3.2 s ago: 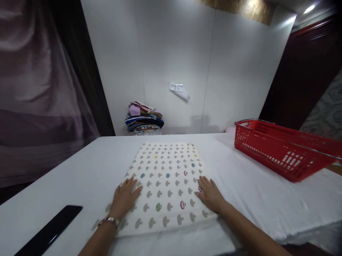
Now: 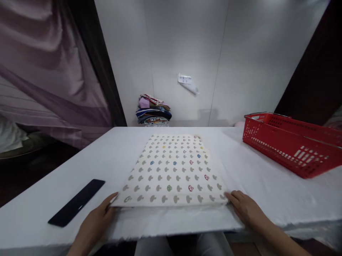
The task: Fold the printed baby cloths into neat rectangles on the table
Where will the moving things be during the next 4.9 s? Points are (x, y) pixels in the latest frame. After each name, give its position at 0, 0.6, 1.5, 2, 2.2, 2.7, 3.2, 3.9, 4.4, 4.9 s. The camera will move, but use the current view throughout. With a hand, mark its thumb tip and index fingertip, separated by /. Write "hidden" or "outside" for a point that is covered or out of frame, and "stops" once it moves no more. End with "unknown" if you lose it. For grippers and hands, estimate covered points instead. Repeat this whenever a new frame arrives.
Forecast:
left hand: (112, 205)/(115, 194) (115, 210)/(121, 197) (116, 207)/(122, 198) (161, 151)/(158, 147) (165, 143)/(161, 139) (161, 140)/(156, 137) (159, 143)/(156, 139) (148, 175)/(147, 167) (110, 219)/(117, 212) (110, 222)/(123, 207)
right hand: (235, 203)/(224, 196) (232, 200)/(222, 195) (244, 213)/(230, 206) (200, 158)/(198, 153) (192, 144)/(193, 141) (192, 141)/(194, 138) (192, 146)/(194, 142) (204, 174)/(204, 166) (236, 219)/(226, 203) (239, 208)/(226, 200)

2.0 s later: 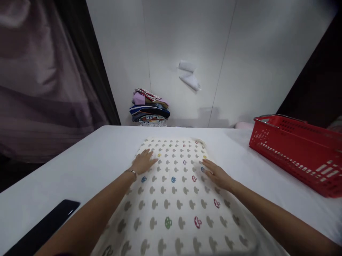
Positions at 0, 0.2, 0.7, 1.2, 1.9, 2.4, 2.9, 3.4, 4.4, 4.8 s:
cream mushroom-print baby cloth: (173, 181) (173, 181) (173, 181) (173, 181) (173, 181) (173, 181) (173, 181) (174, 181) (174, 204) (177, 177)
left hand: (157, 160)/(153, 153) (162, 148)/(157, 143) (157, 143)/(152, 140) (155, 147)/(151, 143) (139, 194)/(138, 179) outside/(89, 255) outside/(99, 246) outside/(106, 236) unknown
right hand: (204, 170)/(200, 162) (193, 150)/(194, 145) (193, 145)/(195, 141) (194, 152)/(195, 147) (208, 190)/(207, 178) outside/(239, 237) (254, 241)/(237, 228) (250, 234)/(231, 223) outside/(277, 251) (236, 157)/(231, 152)

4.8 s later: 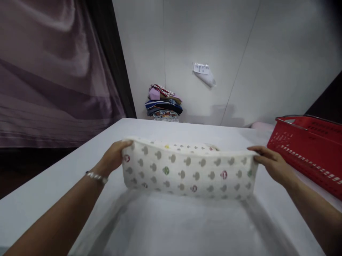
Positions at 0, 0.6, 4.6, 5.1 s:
cream mushroom-print baby cloth: (188, 169) (188, 163) (191, 164) (197, 186)
left hand: (134, 142)/(136, 145) (155, 138)/(153, 141) (147, 164)/(143, 163) (143, 197)/(139, 184)
right hand: (252, 155)/(247, 150) (219, 144)/(219, 141) (227, 169)/(228, 168) unknown

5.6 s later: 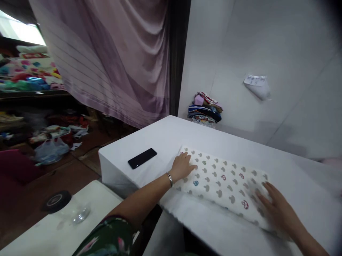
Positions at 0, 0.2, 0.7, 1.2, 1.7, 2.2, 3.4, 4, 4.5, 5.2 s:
cream mushroom-print baby cloth: (222, 181) (222, 181) (222, 181) (222, 177) (219, 176) (218, 177) (228, 180) (233, 185) stops
left hand: (194, 165)/(190, 157) (196, 163)/(192, 154) (198, 156)/(193, 149) (196, 155)/(192, 148) (182, 158)/(176, 156) (183, 159)/(178, 162) (195, 197)/(200, 183) (183, 200)/(200, 192) (176, 202)/(195, 194) (191, 160)/(186, 156)
right hand: (259, 193)/(260, 183) (247, 187)/(248, 177) (244, 174)/(248, 166) (257, 169)/(258, 167) (278, 205)/(277, 208) (272, 201)/(272, 200) (251, 221)/(250, 199) (230, 220)/(228, 197) (211, 216)/(210, 193) (204, 213)/(202, 190)

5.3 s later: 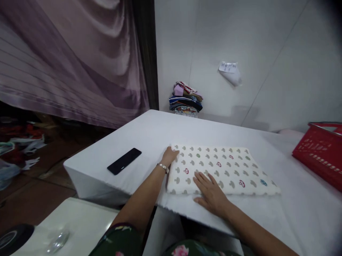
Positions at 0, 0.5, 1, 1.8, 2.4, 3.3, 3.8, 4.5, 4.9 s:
cream mushroom-print baby cloth: (218, 168) (211, 166) (206, 167) (203, 169) (203, 170) (204, 172) (205, 170) stops
left hand: (179, 152)/(174, 150) (176, 150)/(172, 150) (177, 143)/(173, 145) (175, 145)/(172, 144) (174, 148)/(173, 145) (175, 148)/(175, 139) (175, 146)/(174, 138) (173, 144)/(173, 138) (174, 146)/(174, 141)
right hand: (196, 199)/(192, 179) (201, 192)/(197, 172) unknown

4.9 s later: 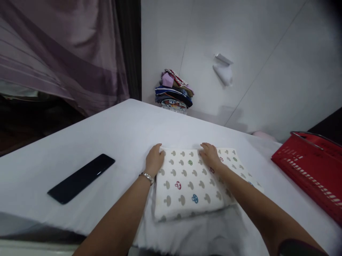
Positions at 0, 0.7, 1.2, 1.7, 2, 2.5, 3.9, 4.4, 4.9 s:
cream mushroom-print baby cloth: (200, 178) (204, 175) (209, 178) (210, 177) (209, 177) (206, 176) (201, 175) (200, 176) (198, 176)
left hand: (162, 151)/(162, 144) (158, 148)/(157, 142) (166, 156)/(164, 148) (162, 153)/(159, 155) (165, 151)/(164, 151) (160, 147)/(159, 141) (159, 147)/(156, 142) stops
right hand: (200, 152)/(198, 146) (182, 168)/(183, 157) (175, 158)/(176, 154) (171, 155)/(171, 152) (170, 152)/(170, 145) (161, 153)/(161, 143) (173, 152)/(170, 145) (213, 160)/(213, 154) (210, 151)/(207, 147)

